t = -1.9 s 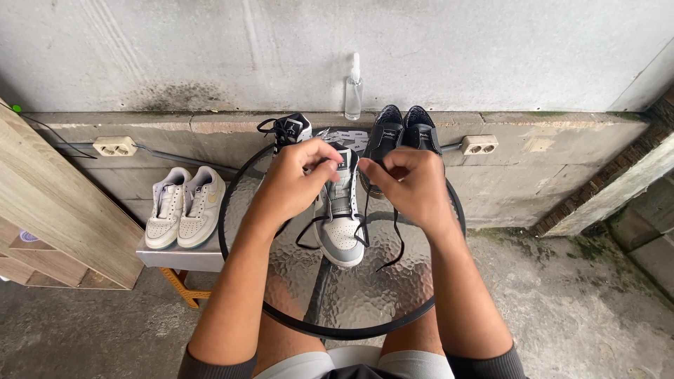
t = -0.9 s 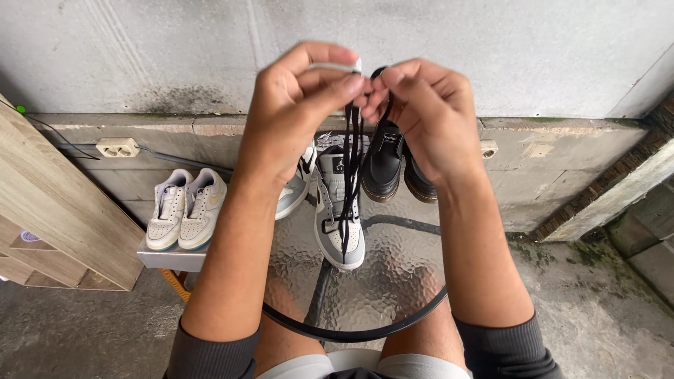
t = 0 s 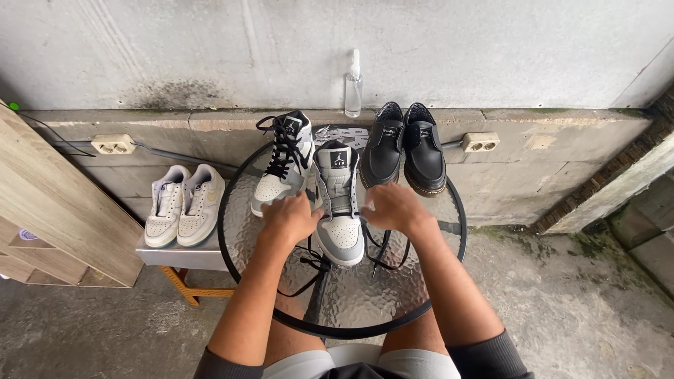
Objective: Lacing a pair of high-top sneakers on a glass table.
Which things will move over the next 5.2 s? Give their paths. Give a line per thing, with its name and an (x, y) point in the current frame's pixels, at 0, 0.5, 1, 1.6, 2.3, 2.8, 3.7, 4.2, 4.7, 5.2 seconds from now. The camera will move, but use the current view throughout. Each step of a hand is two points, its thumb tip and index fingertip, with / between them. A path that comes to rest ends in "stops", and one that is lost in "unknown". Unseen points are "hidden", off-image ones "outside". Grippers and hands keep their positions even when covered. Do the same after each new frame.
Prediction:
black shoelace: (342, 215) (343, 214) (346, 209) (341, 157) (328, 154) (336, 147) (325, 148) stops
left hand: (322, 215)/(302, 207) (329, 211)/(332, 224) (344, 162)/(350, 178) (350, 73)/(363, 66) (339, 55)/(354, 66) (346, 49)/(361, 61) (329, 48)/(346, 62) (330, 50)/(346, 62) (336, 51)/(350, 55) (333, 53)/(345, 62)
right hand: (362, 212)/(367, 208) (355, 210)/(354, 217) (354, 159)/(345, 176) (371, 73)/(353, 91) (367, 58)/(349, 72) (365, 50)/(349, 60) (366, 48)/(352, 56) (368, 49)/(352, 59) (374, 43)/(356, 58) (370, 49)/(353, 62)

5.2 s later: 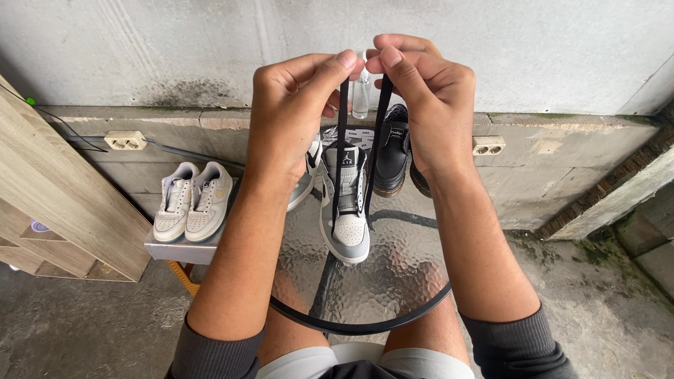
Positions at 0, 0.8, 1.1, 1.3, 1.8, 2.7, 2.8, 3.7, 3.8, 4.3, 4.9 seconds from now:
black shoelace: (341, 147) (339, 147) (336, 164) (345, 211) (348, 212) (349, 213) (348, 213) (348, 213) (349, 213) stops
left hand: (351, 55)/(362, 64) (349, 58)/(361, 62) (335, 78)/(347, 90) (326, 115)/(329, 130) (328, 205)/(320, 210) (338, 208)/(335, 220) (336, 208)/(334, 219) (336, 209)/(335, 207) (343, 213)/(342, 208) (349, 220)/(349, 209) (342, 218)/(346, 208)
right hand: (386, 52)/(369, 64) (385, 57)/(366, 67) (395, 70)/(378, 86) (394, 102)/(384, 130) (364, 187)/(372, 212) (366, 212)/(370, 198) (366, 209)/(370, 197) (362, 218)/(366, 205) (351, 223)/(354, 206) (343, 223)/(343, 219) (367, 201)/(365, 203)

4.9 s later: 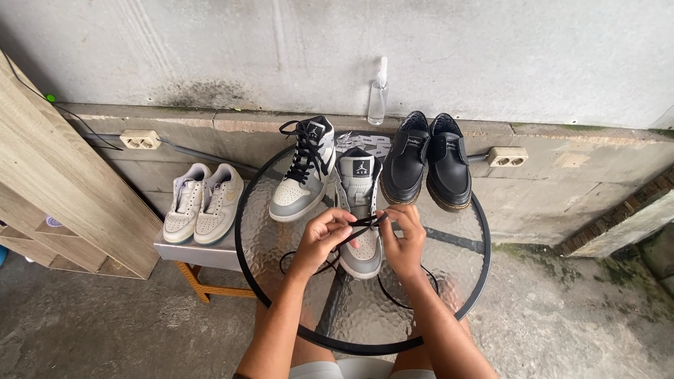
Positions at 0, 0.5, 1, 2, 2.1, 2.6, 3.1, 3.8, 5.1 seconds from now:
black shoelace: (366, 223) (380, 220) (382, 221) (382, 222) (380, 222) (381, 225) (377, 225) (383, 232) (385, 228)
left hand: (355, 230)/(358, 220) (345, 236)/(351, 224) (353, 219)/(353, 222) (361, 226)/(353, 238) (352, 221)/(344, 233) (354, 220)/(350, 216) (362, 230)/(361, 242) (373, 228)/(374, 226) (374, 217)/(374, 214)
right hand: (381, 212)/(379, 215) (420, 201)/(410, 216) (416, 200)/(407, 216) (412, 201)/(403, 209) (417, 201)/(407, 209) (398, 206)/(391, 211) (389, 211)/(383, 217) (376, 217)/(371, 220) (377, 198)/(372, 201)

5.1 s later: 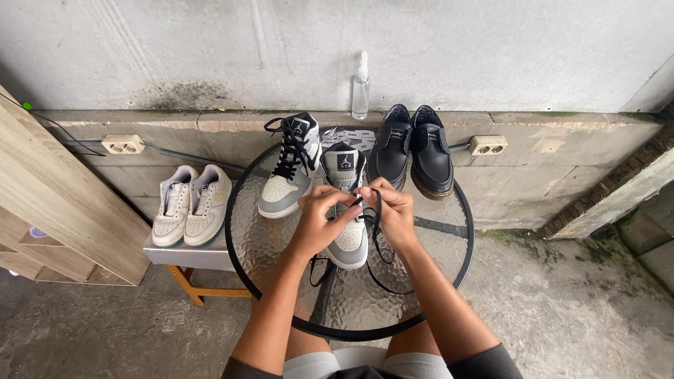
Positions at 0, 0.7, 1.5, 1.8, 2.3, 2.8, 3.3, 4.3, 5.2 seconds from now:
black shoelace: (369, 217) (369, 220) (374, 237) (376, 238) (375, 239) (374, 239) (374, 241) (360, 232) (335, 221)
left hand: (358, 208)/(358, 204) (336, 251)/(328, 255) (354, 215)/(355, 213) (354, 215)/(356, 211) (353, 214)/(355, 212) (349, 216)/(350, 215) (351, 215)/(352, 214) (342, 210)/(344, 215) (324, 201)/(324, 202)
right hand: (360, 189)/(355, 192) (388, 181)/(375, 183) (365, 214)/(369, 197) (362, 212)/(364, 197) (363, 204)/(367, 198) (364, 209)/(371, 198) (362, 211)/(368, 206) (362, 247)/(348, 246) (350, 211)/(323, 190)

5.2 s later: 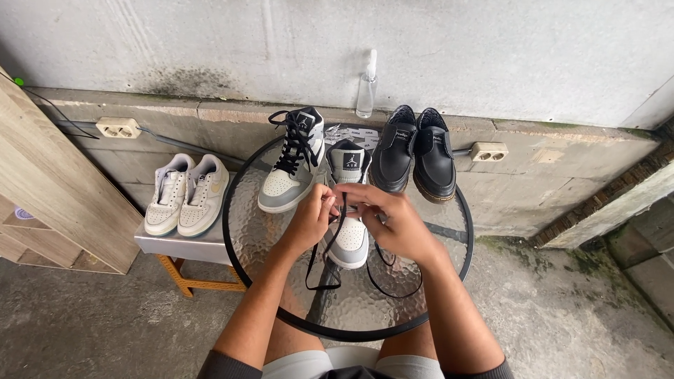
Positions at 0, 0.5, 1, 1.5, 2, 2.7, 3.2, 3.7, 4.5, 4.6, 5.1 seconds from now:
black shoelace: (343, 219) (370, 231) (373, 233) (368, 240) (371, 240) (369, 235) (370, 236) (363, 232) (353, 217) (352, 217) (362, 214)
left hand: (331, 198)/(331, 199) (351, 207)/(352, 196) (357, 211)/(356, 209) (354, 212)/(352, 212) (342, 205)/(343, 207) (344, 200)/(342, 192) (358, 211)/(357, 211) (340, 204)/(340, 206) (304, 196)/(308, 195) (303, 196)/(306, 194) (358, 209)/(358, 206)
right hand: (363, 210)/(337, 187) (390, 201)/(385, 190) (374, 205)/(371, 219) (366, 204)/(364, 219) (366, 202)/(365, 217) (368, 211)/(363, 214) (363, 215)/(362, 219) (373, 211)/(362, 225) (364, 216)/(361, 219) stops

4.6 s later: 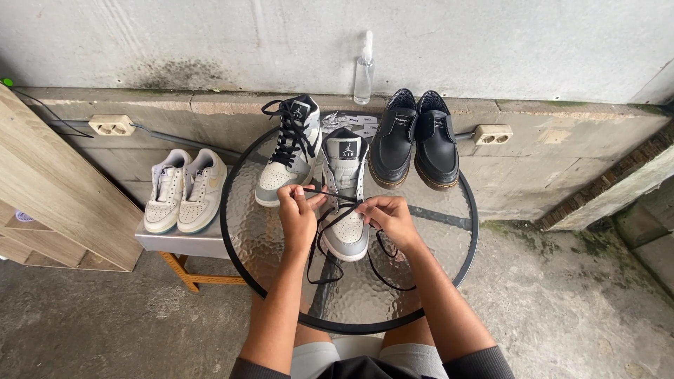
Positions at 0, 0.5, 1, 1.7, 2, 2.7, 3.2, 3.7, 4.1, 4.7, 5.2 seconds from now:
left hand: (297, 189)/(301, 187) (354, 200)/(355, 198) (353, 202)/(352, 202) (330, 193)/(332, 194) (322, 189)/(321, 188) (350, 203)/(345, 203) (336, 198)/(335, 198) (303, 189)/(304, 187) (351, 203)/(354, 202) (348, 202)/(345, 203) (314, 189)/(310, 187)

